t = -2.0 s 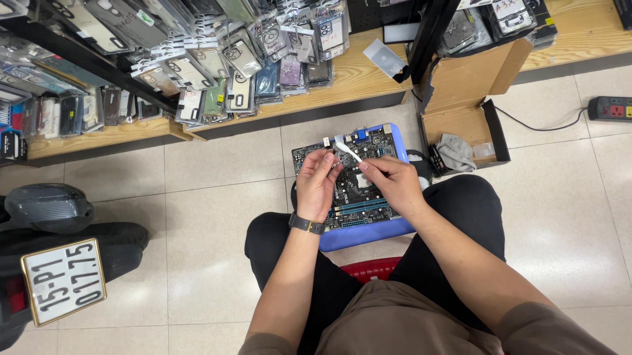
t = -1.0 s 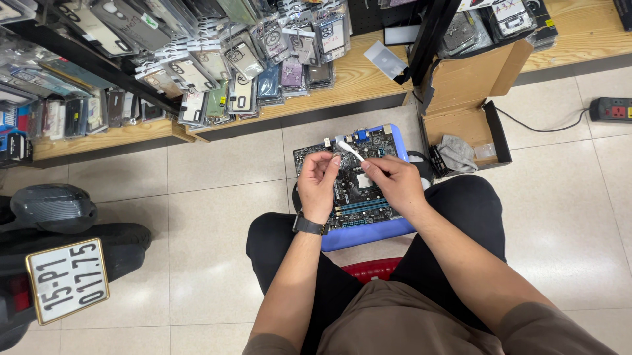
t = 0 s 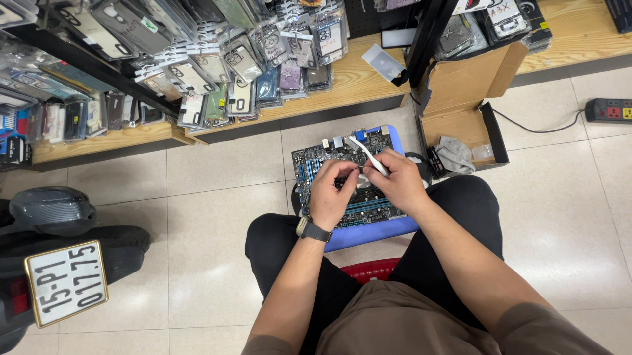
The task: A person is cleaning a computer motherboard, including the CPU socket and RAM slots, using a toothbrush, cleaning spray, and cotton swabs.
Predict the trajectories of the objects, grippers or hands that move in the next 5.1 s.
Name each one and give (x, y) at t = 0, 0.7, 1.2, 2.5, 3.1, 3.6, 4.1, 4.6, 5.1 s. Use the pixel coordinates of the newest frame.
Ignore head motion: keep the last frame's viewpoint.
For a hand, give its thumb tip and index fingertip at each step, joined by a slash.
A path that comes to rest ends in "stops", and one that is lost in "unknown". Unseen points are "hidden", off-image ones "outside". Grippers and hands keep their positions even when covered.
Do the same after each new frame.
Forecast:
white toothbrush: (372, 159) (363, 156) (358, 164) (355, 153) (367, 150) stops
silver coin cell battery: (359, 170) (335, 159) (329, 156) (324, 158) (305, 152) (302, 153) (296, 156) stops
left hand: (356, 172)/(356, 166) (334, 162)/(332, 159) (330, 159)/(328, 155) (323, 162)/(322, 159) (307, 157)/(301, 152) (302, 158)/(296, 154) (298, 164)/(293, 157) (297, 165)/(291, 159) (301, 162)/(294, 158)
right hand: (365, 169)/(367, 166) (366, 161)/(365, 169) (363, 165)/(362, 171) (367, 154)/(367, 138) (476, 225)/(475, 225) (469, 224)/(473, 229) (446, 210)/(461, 210) (453, 214)/(455, 225) (479, 219)/(470, 218)

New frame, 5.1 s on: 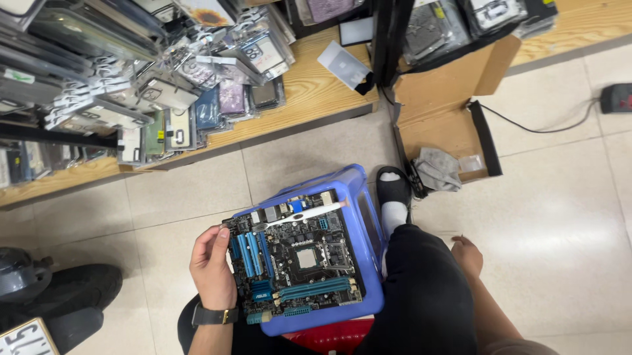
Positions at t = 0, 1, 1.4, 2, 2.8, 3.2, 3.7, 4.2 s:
silver coin cell battery: (223, 226) (214, 225) (214, 224) (214, 226) (208, 268) (218, 250) (221, 253) hidden
black tweezers: hidden hidden hidden hidden hidden (485, 244) (474, 250) outside
left hand: (226, 232)/(218, 227) (216, 232)/(210, 228) (215, 231)/(208, 227) (216, 232)/(210, 228) (231, 250)/(229, 254) (231, 232)/(231, 235) (225, 231)/(232, 235) (95, 310)/(109, 308)
right hand: (461, 245)/(453, 240) (449, 333)/(439, 311) (435, 262)/(437, 264) (438, 249)/(445, 249) (472, 253)/(480, 267) (462, 239)/(482, 234) (457, 246)/(464, 237) (300, 343)/(302, 329)

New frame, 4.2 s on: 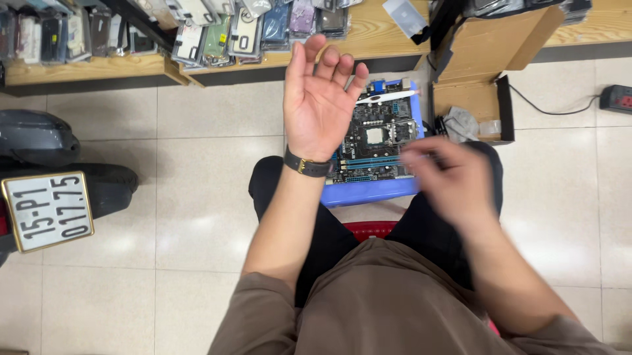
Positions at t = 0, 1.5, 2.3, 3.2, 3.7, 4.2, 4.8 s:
black tweezers: (431, 158) (338, 215) (337, 207) (339, 145) (429, 112) (348, 84) (331, 89)
left hand: (297, 51)/(321, 43) (260, 113)/(276, 113) (267, 126)/(288, 122) (348, 178)/(378, 174) (337, 181)/(336, 181) (316, 129)/(318, 146) (316, 128)/(321, 145)
right hand: (408, 155)/(407, 149) (310, 227)/(308, 209) (317, 215)/(312, 204) (350, 159)/(340, 141) (427, 106)/(439, 112) (336, 82)/(340, 84) (319, 91)/(328, 90)

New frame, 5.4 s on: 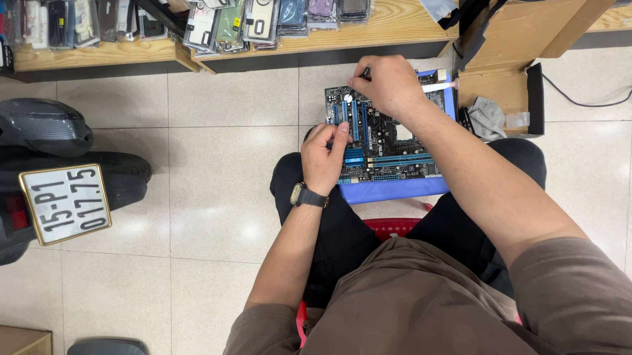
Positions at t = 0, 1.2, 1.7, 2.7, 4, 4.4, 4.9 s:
silver coin cell battery: (348, 98) (378, 122) stops
black tweezers: (363, 76) (414, 110) (411, 109) (408, 116) (408, 129) (406, 134) (404, 134)
left hand: (345, 126)/(350, 143) (348, 124)/(351, 142) (348, 125)/(351, 143) (369, 140)/(364, 130) (383, 149)/(370, 125) stops
right hand: (348, 79)/(357, 84) (411, 107)/(409, 106) (405, 107)/(403, 108) (401, 114)/(400, 117) (397, 128)/(399, 122) (395, 132)/(395, 127) (394, 133)/(393, 130)

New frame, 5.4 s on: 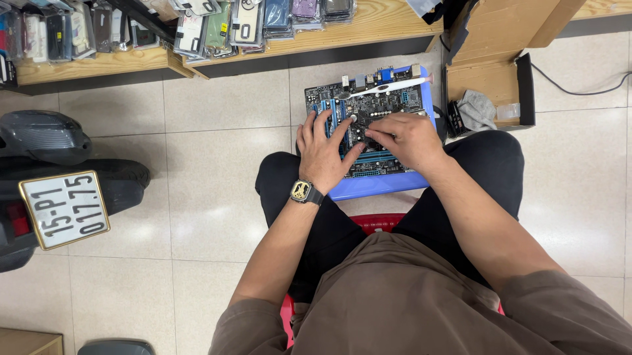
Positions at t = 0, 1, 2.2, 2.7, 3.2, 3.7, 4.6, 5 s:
black tweezers: (373, 129) (367, 136) (369, 133) (368, 133) (368, 131) (381, 124) (391, 118) (418, 100)
left hand: (361, 143)/(350, 120) (360, 144)/(353, 120) (350, 117)/(332, 94) (351, 118)/(332, 92) (353, 120)/(332, 94) (354, 118)/(330, 94) (353, 118)/(330, 94) (351, 113)/(321, 84)
right hand: (369, 129)/(368, 128) (368, 132)/(367, 134) (369, 129)/(368, 132) (368, 129)/(368, 132) (369, 128)/(367, 131) (373, 122)/(372, 123) (377, 115)/(376, 119) (409, 94)/(411, 95)

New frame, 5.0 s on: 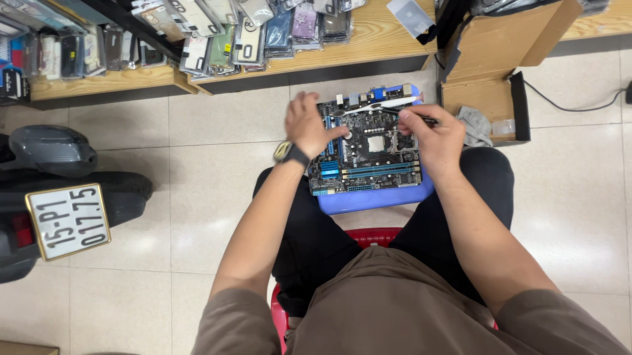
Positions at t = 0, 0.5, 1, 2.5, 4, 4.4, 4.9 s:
black tweezers: (409, 115) (408, 116) (384, 131) (334, 159) (366, 149) stops
left hand: (346, 128)/(317, 100) (323, 140)/(316, 138) (315, 136)/(317, 142) (332, 155)/(331, 160) (324, 165)/(315, 163) (325, 164)/(315, 162) (328, 160)/(317, 150)
right hand: (400, 110)/(402, 111) (409, 122)/(409, 111) (387, 136)/(386, 127) (338, 174)/(333, 167) (361, 147)/(359, 142) stops

